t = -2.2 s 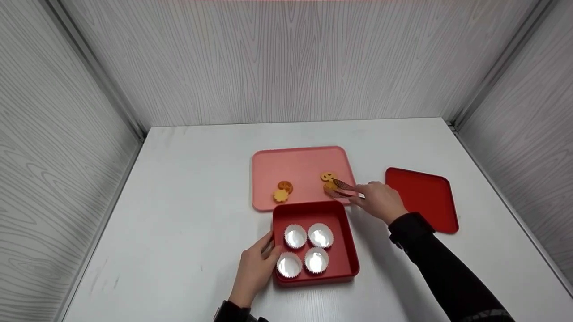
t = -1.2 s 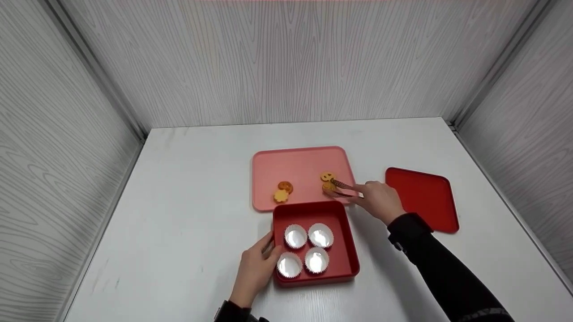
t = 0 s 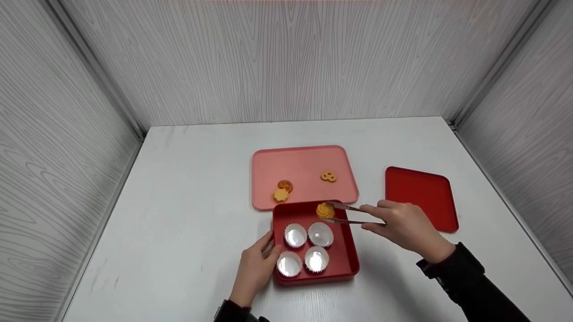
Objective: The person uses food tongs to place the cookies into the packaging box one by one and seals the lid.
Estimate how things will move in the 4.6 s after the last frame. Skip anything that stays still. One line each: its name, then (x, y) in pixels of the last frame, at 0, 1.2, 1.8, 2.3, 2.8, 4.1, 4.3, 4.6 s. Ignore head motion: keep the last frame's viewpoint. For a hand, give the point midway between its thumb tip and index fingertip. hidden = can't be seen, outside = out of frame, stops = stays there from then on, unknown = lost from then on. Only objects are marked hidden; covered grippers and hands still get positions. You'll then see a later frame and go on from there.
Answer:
metal food tongs: (353, 215) (347, 233) (347, 233) (349, 223) (357, 200) (359, 186) (357, 184) (354, 182)
round swirl cookie: (325, 211) (320, 234) stops
right hand: (358, 215) (347, 232) (345, 232) (349, 222) (356, 200) (352, 188) (350, 186) (348, 184)

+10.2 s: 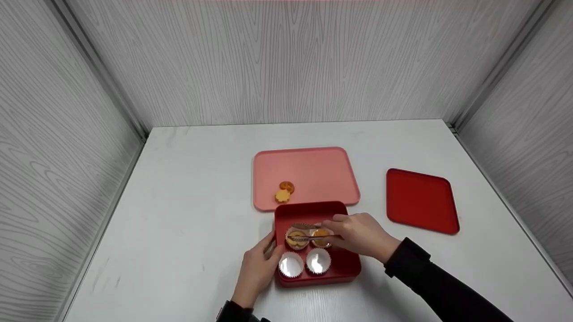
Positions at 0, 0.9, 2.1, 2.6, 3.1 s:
metal food tongs: (319, 233) (328, 208) (308, 191) (307, 193) (312, 191)
right hand: (320, 231) (328, 207) (305, 192) (306, 193) (309, 189)

